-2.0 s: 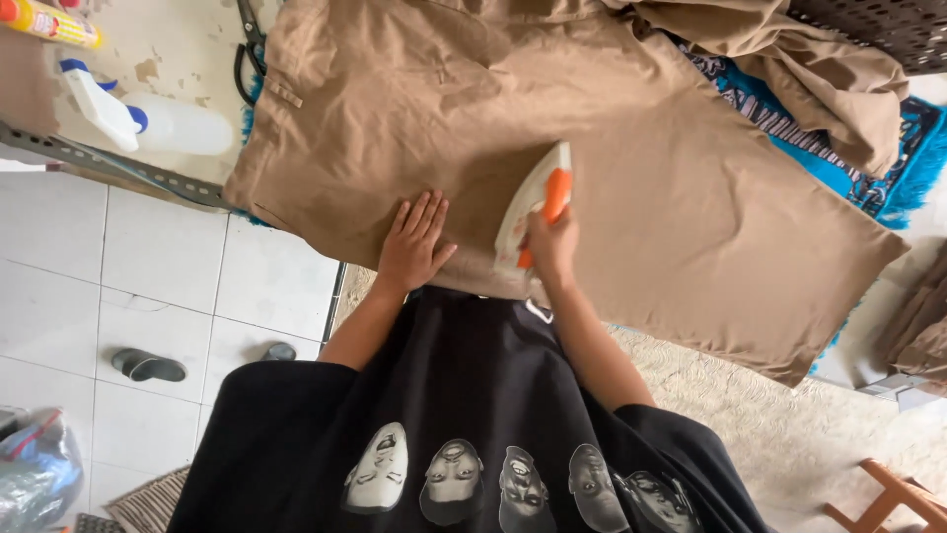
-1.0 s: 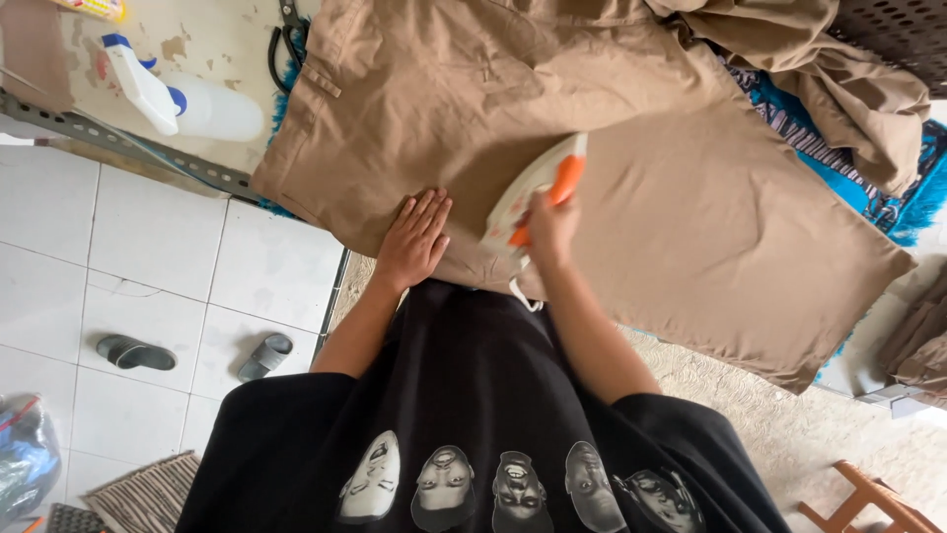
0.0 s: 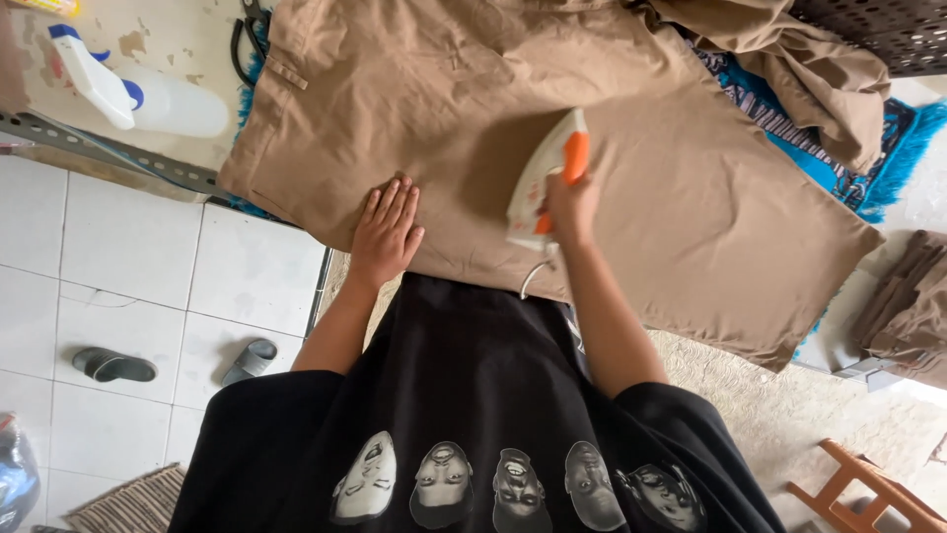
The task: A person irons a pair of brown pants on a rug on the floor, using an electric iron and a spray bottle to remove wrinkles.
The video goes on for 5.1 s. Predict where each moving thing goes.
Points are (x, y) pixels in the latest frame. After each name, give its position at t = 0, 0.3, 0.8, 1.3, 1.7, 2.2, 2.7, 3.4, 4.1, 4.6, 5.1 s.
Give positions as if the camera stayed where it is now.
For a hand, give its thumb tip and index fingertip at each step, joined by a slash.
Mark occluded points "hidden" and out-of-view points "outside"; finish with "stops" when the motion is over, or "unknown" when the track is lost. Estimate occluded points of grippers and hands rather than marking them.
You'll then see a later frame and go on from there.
white electric iron with orange handle: (549, 181) (629, 178) (580, 203) (629, 232) (626, 222) (597, 273) (548, 257) (640, 287) (565, 241) (596, 257) (577, 241)
brown pants: (525, 145) (525, 145) (525, 145) (525, 145) (525, 145) (525, 145) (523, 167) (575, 190) (563, 173) (560, 165) (564, 165)
left hand: (422, 227)/(416, 188) (421, 224)/(419, 184) (442, 226)/(424, 190) (445, 226)/(436, 192) (505, 251)/(500, 213) (501, 249)/(494, 211) (457, 252)/(442, 260) (532, 286)/(512, 280) (566, 297)/(550, 295) (552, 287)/(545, 296) (551, 286)/(548, 300)
right hand: (557, 177)/(613, 138) (634, 188)/(634, 179) (583, 226)/(585, 203) (644, 253)/(639, 241) (632, 242)/(634, 221) (608, 304)/(603, 283) (563, 280)/(558, 263) (655, 314)/(654, 295) (580, 269)/(580, 250) (612, 290)/(614, 266) (592, 276)/(594, 253)

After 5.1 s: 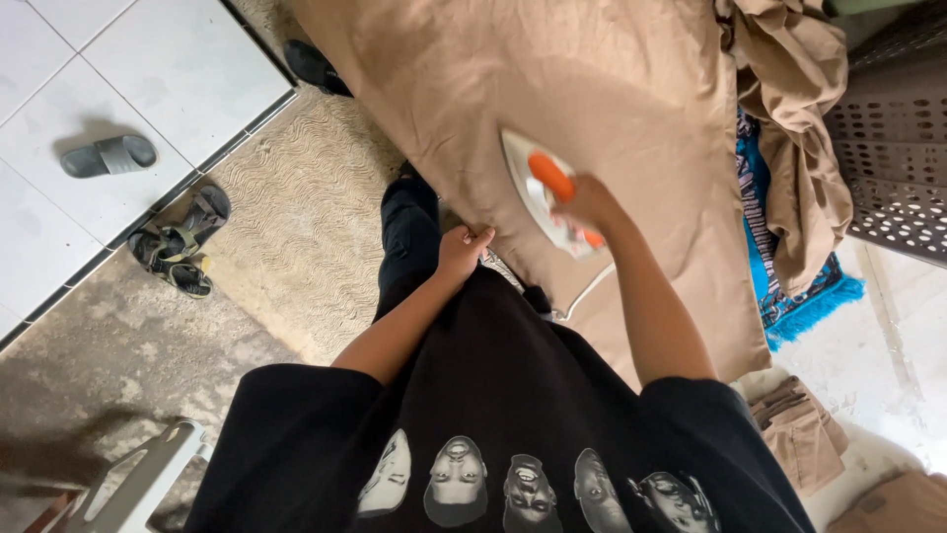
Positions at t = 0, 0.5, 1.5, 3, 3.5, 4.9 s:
white electric iron with orange handle: (549, 188) (572, 262) (559, 274) (481, 185) (491, 169) (532, 228)
brown pants: (577, 118) (579, 115) (576, 121) (541, 79) (544, 75) (562, 92)
left hand: (494, 229)/(482, 244) (424, 205)/(438, 218) (479, 216)/(474, 214) (383, 100)/(371, 111) (372, 99)/(359, 111) (429, 143)/(402, 137)
right hand: (544, 227)/(555, 213) (572, 290)/(582, 281) (561, 306)/(568, 291) (490, 206)/(494, 200) (495, 197)/(504, 185) (536, 257)/(539, 242)

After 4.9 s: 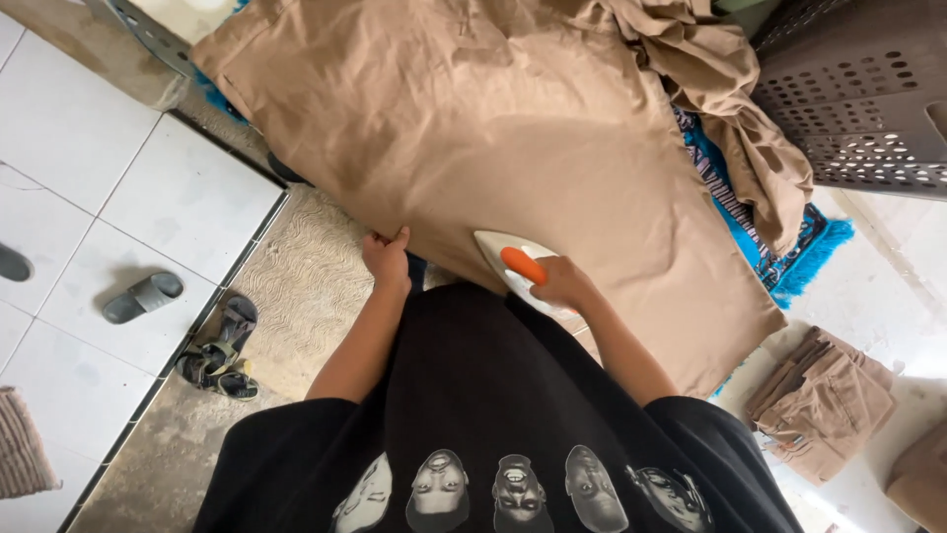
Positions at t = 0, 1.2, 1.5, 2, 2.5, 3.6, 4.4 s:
white electric iron with orange handle: (521, 268) (520, 248) (571, 302) (525, 235) (566, 293) (592, 209) (724, 361)
brown pants: (511, 148) (528, 153) (528, 155) (536, 154) (519, 154) (501, 160) (534, 163)
left hand: (410, 224)/(386, 225) (479, 277)/(464, 274) (477, 277)/(463, 275) (476, 277)/(461, 275) (477, 278)/(461, 275) (468, 274)/(433, 271) (538, 292)/(541, 253)
right hand: (531, 294)/(530, 278) (528, 276)/(534, 266) (578, 329)/(580, 317) (531, 264)/(537, 253) (561, 300)/(583, 289) (591, 214)/(606, 208) (703, 362)/(716, 371)

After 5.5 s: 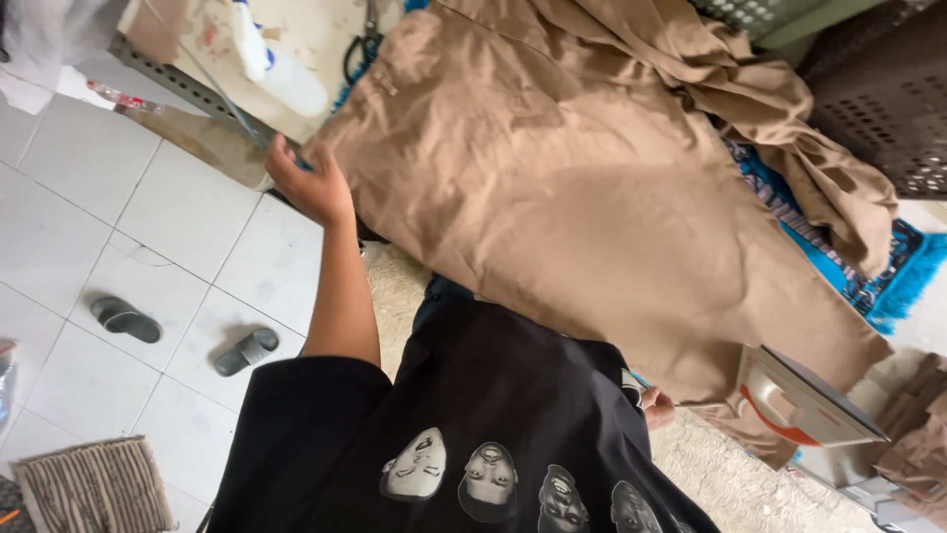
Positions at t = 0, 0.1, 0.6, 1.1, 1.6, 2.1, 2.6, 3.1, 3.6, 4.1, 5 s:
white spray bottle with blue nozzle: (277, 65) (277, 65) (251, 70) (539, 267) (635, 328) (602, 349) (651, 360) (620, 371) (592, 306) (483, 242) (277, 67)
left hand: (316, 145)/(279, 133) (295, 86)/(224, 81) (216, 51)/(213, 46) (565, 259)/(555, 275) (600, 320)/(579, 308) (549, 296)/(524, 276) (542, 296)/(535, 267) (544, 300)/(536, 273) (513, 281)/(498, 268) (511, 273)/(490, 220) (292, 69)/(253, 49)
right hand: (630, 333)/(671, 329) (607, 317)/(642, 309) (612, 325)/(619, 313) (542, 317)/(613, 243) (630, 340)/(664, 315) (606, 371)/(615, 331) (637, 365)/(666, 345) (607, 392)/(626, 351) (573, 328)/(596, 287) (466, 271)/(490, 206) (285, 107)/(314, 63)

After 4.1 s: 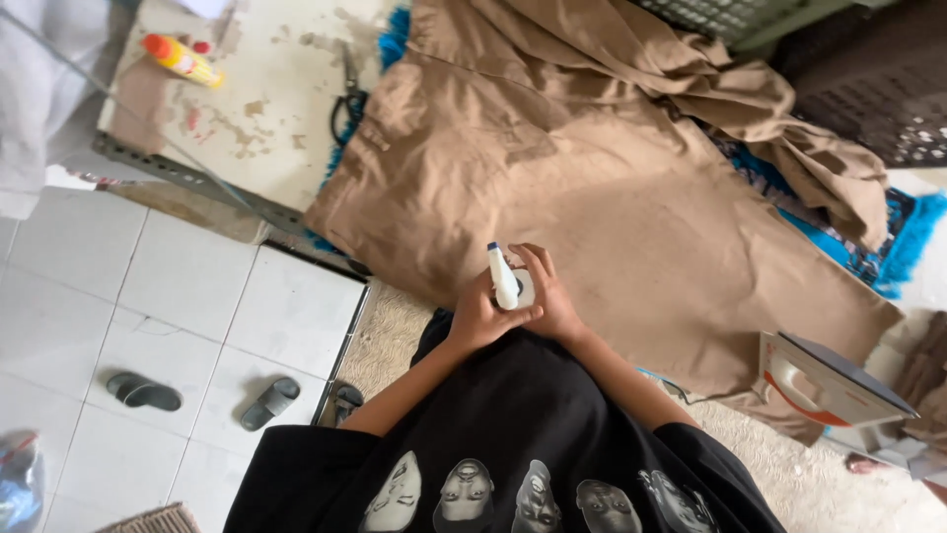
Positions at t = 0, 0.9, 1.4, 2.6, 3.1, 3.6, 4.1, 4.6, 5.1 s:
white electric iron with orange handle: (826, 385) (826, 385) (826, 385) (756, 320) (623, 312) (541, 292) (619, 321) (583, 303) (611, 313)
white spray bottle with blue nozzle: (509, 281) (292, 150) (283, 155) stops
brown pants: (592, 215) (592, 215) (592, 215) (568, 229) (573, 224) (576, 219) (562, 222) stops
left hand: (547, 314)/(516, 263) (297, 145)/(256, 133) (319, 163)/(236, 163) (570, 337)/(551, 338) (532, 316)/(522, 316) (485, 304)/(472, 302) (485, 294)/(468, 295) (497, 293)/(462, 297) (493, 294)/(457, 300)
right hand: (498, 312)/(512, 247) (295, 182)/(314, 133) (512, 307)/(513, 309) (760, 333)/(776, 327) (627, 327)/(627, 304) (546, 307)/(546, 282) (627, 340)/(629, 317) (587, 319)/(601, 301) (615, 326)/(634, 314)

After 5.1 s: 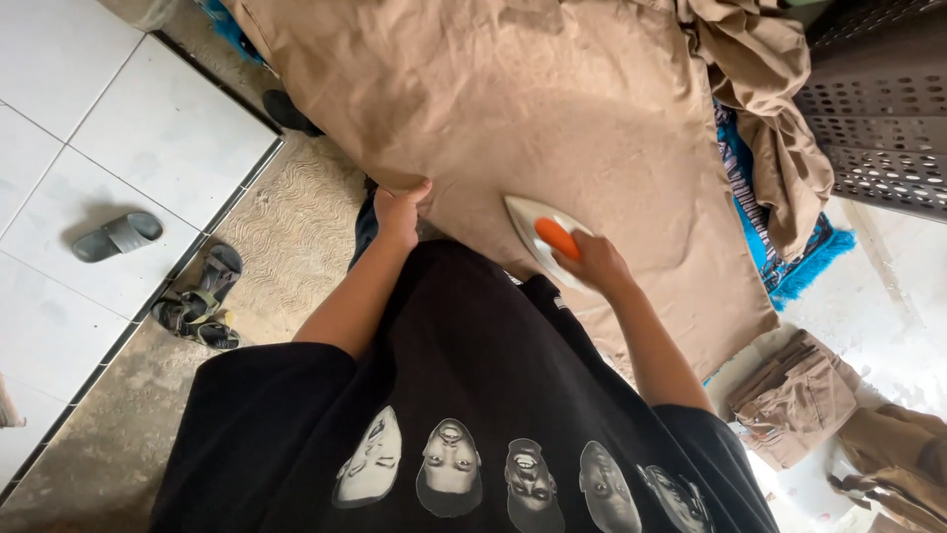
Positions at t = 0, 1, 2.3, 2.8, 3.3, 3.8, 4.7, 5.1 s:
white electric iron with orange handle: (550, 241) (581, 269) (614, 202) (560, 253) (667, 165) (608, 226) (609, 235) (703, 166)
left hand: (436, 177)/(392, 174) (466, 186)/(462, 136) stops
right hand: (550, 256)/(571, 250) (577, 290)/(588, 279) (603, 211)/(616, 204) (545, 274)/(557, 266) (657, 171)/(669, 165) (588, 252)/(599, 240) (584, 262)/(596, 252) (684, 175)/(690, 176)

